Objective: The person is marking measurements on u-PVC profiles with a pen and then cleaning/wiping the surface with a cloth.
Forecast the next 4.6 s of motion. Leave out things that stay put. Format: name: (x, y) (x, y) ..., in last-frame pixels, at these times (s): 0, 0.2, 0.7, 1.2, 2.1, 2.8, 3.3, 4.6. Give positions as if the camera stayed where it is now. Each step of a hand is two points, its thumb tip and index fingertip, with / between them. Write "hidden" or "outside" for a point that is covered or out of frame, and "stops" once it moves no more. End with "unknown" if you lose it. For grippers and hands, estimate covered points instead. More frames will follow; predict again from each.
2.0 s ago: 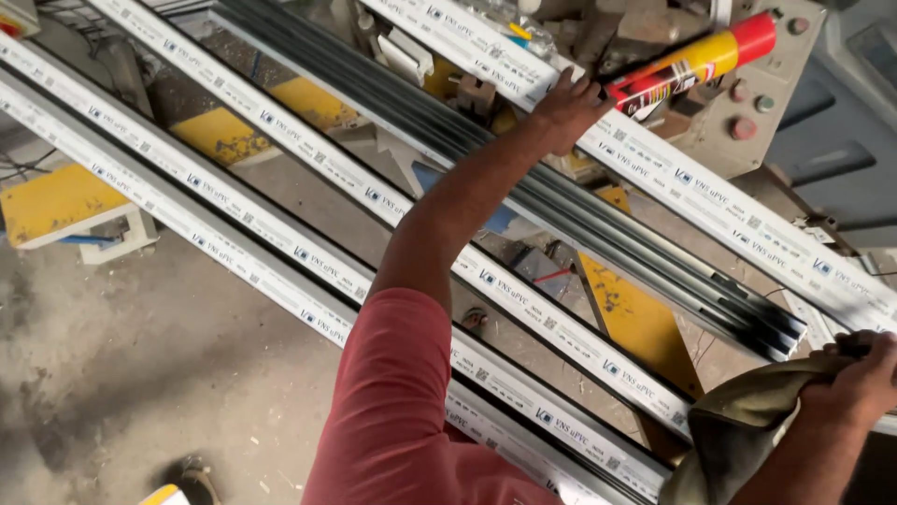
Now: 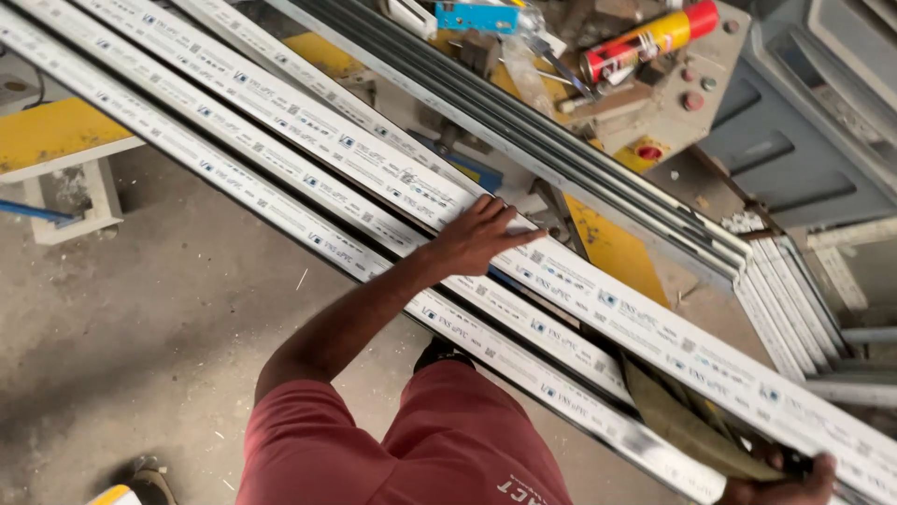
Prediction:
olive green cloth: hidden (667, 417) (662, 407) (651, 404) outside (663, 433) outside outside
black marker pen: hidden (789, 472) (795, 460) (799, 454) outside (640, 353) (715, 373) (758, 381)
wide white uPVC profile: (526, 255) (505, 260) (518, 273) (495, 297) (510, 285) (493, 281) (493, 281) (838, 397)
left hand: (491, 236)/(542, 228) (470, 251)/(531, 237) (520, 226)/(534, 213) (519, 226)/(521, 216) (501, 272)/(548, 244) (653, 366)/(668, 360) (727, 384)/(725, 389) (771, 371)/(756, 369)

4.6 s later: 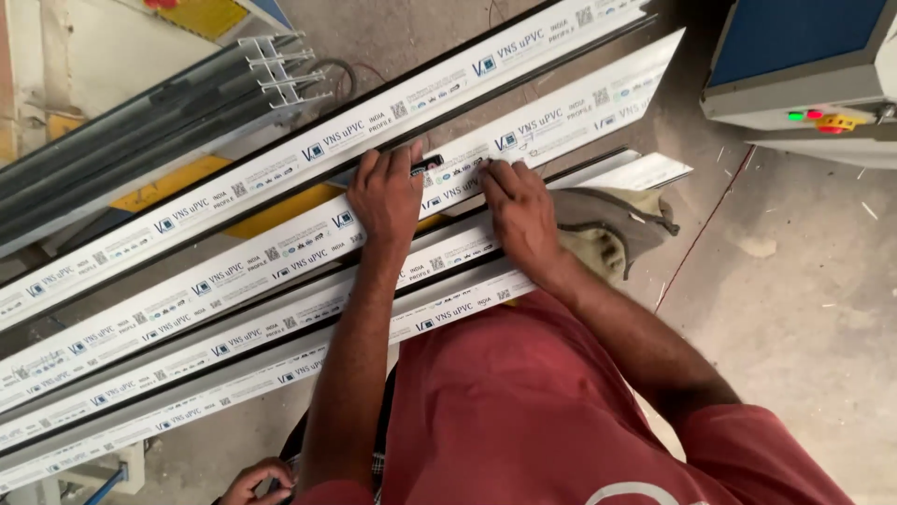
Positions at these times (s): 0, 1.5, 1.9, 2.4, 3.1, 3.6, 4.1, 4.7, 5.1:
olive green cloth: (610, 227) (661, 309) (607, 256) (584, 243) (595, 250) (573, 251) (584, 256) (448, 305) (459, 264)
black marker pen: (421, 166) (542, 236) (536, 235) (444, 187) (450, 191) (449, 188) (443, 196) (414, 232) (389, 216)
wide white uPVC profile: (322, 241) (279, 281) (279, 281) (324, 229) (341, 227) (348, 221) (343, 229) (338, 240) (338, 240)
left hand: (419, 143)/(408, 157) (587, 255)/(581, 245) (562, 245)/(556, 235) (466, 206)/(419, 153) (469, 203)/(425, 151) (468, 203)/(425, 152) (474, 212)/(434, 161) (437, 251)/(431, 266) (420, 238)/(416, 251)
right hand: (517, 178)/(493, 155) (737, 319)/(728, 317) (655, 222)/(640, 166) (565, 168)/(534, 142) (566, 181)/(542, 149) (568, 174)/(536, 148) (620, 210)/(619, 190) (535, 265)/(551, 244) (447, 327)/(459, 315)

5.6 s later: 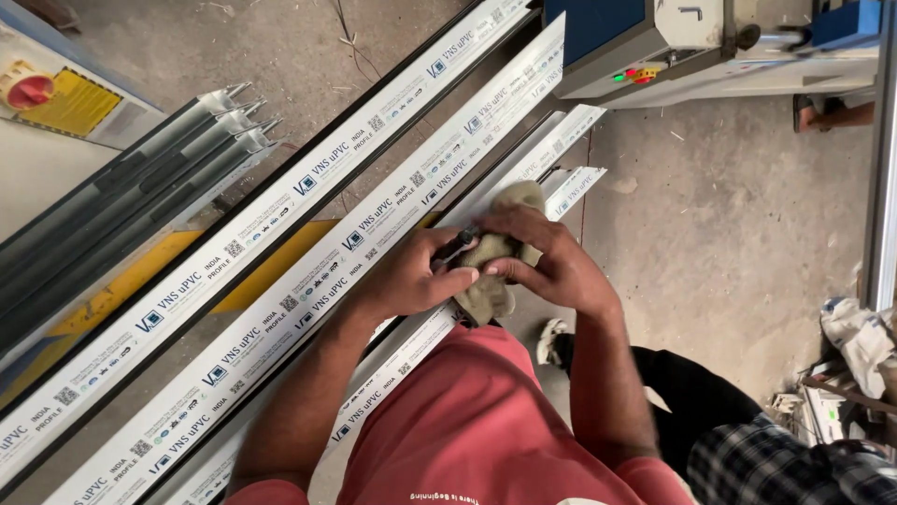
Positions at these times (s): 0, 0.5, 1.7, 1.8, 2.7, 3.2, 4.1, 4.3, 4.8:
olive green cloth: (498, 252) (486, 285) (514, 260) (522, 240) (546, 203) (546, 198) (542, 228) (517, 229) (511, 245)
black marker pen: (457, 244) (447, 249) (471, 208) (465, 195) (440, 146) stops
wide white uPVC profile: (329, 278) (329, 278) (329, 278) (329, 278) (356, 270) (338, 272) (337, 261) (324, 271) (328, 270)
left hand: (473, 273)/(473, 264) (482, 258)/(480, 253) (503, 221)/(495, 225) (487, 196)/(478, 191) (434, 150)/(421, 149) (435, 142)/(418, 159) (436, 140)/(420, 148) (434, 142)/(417, 157) (432, 154)/(419, 151)
right hand: (487, 266)/(489, 216) (510, 286)/(508, 256) (580, 212)/(557, 201) (596, 183)/(577, 172) (510, 169)/(494, 136) (512, 173)/(488, 138) (498, 154)/(491, 132) (510, 156)/(497, 136) (516, 159)/(499, 136)

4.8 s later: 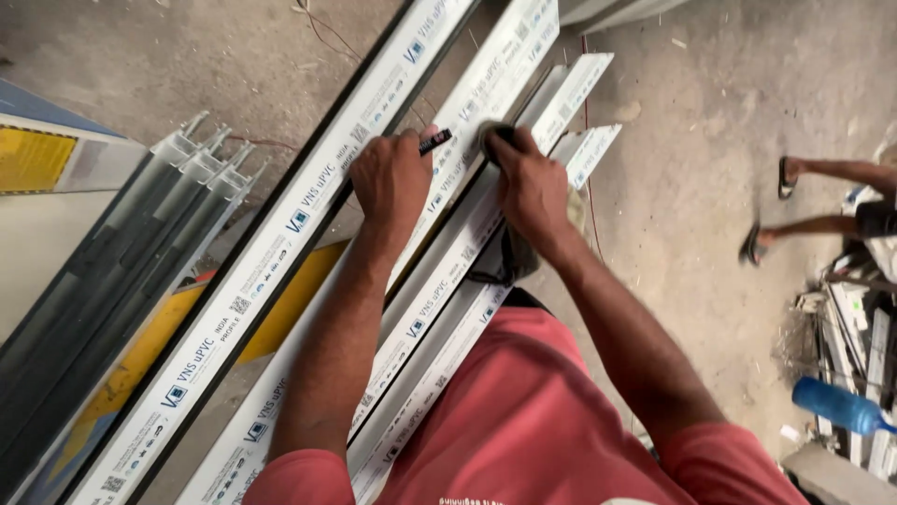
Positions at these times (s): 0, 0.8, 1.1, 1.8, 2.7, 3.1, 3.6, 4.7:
olive green cloth: (533, 236) (539, 217) (536, 237) (530, 228) (562, 188) (563, 181) (562, 205) (562, 209)
right hand: (524, 141)/(501, 116) (525, 128)/(498, 110) (500, 161)/(474, 146) (511, 126)/(484, 105) (522, 88)/(502, 65) (510, 96)/(490, 78) (501, 119)/(482, 94) (494, 140)/(496, 111)

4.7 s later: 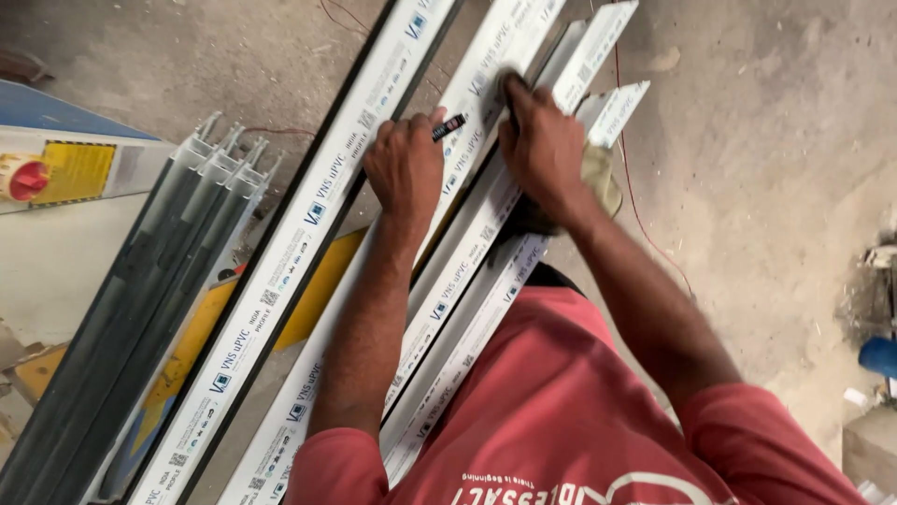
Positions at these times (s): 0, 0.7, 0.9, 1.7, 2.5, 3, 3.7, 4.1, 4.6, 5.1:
olive green cloth: (586, 182) (577, 209) (565, 188) (596, 148) (588, 146) (609, 121) (575, 136) (596, 111) (585, 115) (720, 224)
black marker pen: (447, 128) (446, 133) (444, 128) (434, 127) (436, 136) (436, 132) (423, 122) (423, 122) (423, 126) (475, 241)
wide white uPVC profile: (364, 274) (361, 279) (359, 266) (359, 254) (361, 263) (357, 262) (355, 259) (356, 258) (355, 259) (385, 240)
left hand: (434, 124)/(420, 129) (436, 117)/(422, 136) (437, 127)/(424, 136) (430, 142)/(417, 130) (433, 135)/(421, 133) (428, 138)/(419, 134) (428, 109)/(416, 133) (428, 107)/(419, 137) (429, 108)/(417, 136) (487, 204)/(473, 197)
right hand: (509, 114)/(510, 82) (505, 127)/(499, 106) (534, 84)/(531, 56) (507, 88)/(500, 66) (519, 129)/(486, 100) (526, 98)/(488, 58) (466, 166)/(451, 127) (507, 127)/(479, 83) (508, 134)/(475, 83) (810, 221)/(791, 192)

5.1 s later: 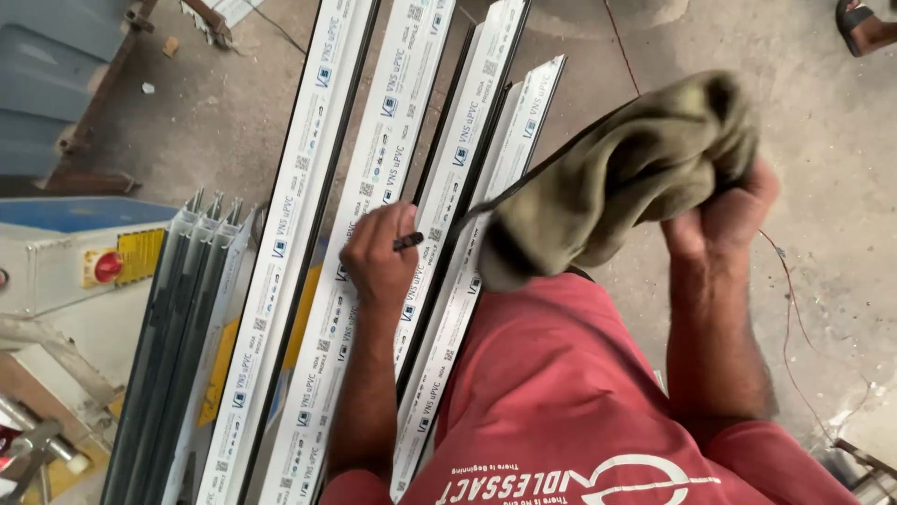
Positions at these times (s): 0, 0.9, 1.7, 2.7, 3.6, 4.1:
olive green cloth: (624, 171) (534, 128) (634, 91) (433, 237) (595, 399) (571, 373)
black marker pen: (406, 241) (425, 279) (377, 315) (320, 320) (550, 406) (518, 315)
wide white uPVC profile: (350, 260) (350, 260) (352, 260) (321, 355) (362, 476) (362, 476)
left hand: (405, 207)/(398, 203) (438, 250)/(407, 241) (376, 287)/(355, 280) (307, 306)/(297, 306) (555, 414)/(532, 379) (393, 437)/(363, 436)
right hand: (709, 145)/(683, 121) (495, 183)/(477, 156) (659, 123)/(635, 82) (407, 295)/(369, 290) (564, 399)/(538, 390) (536, 342)/(527, 344)

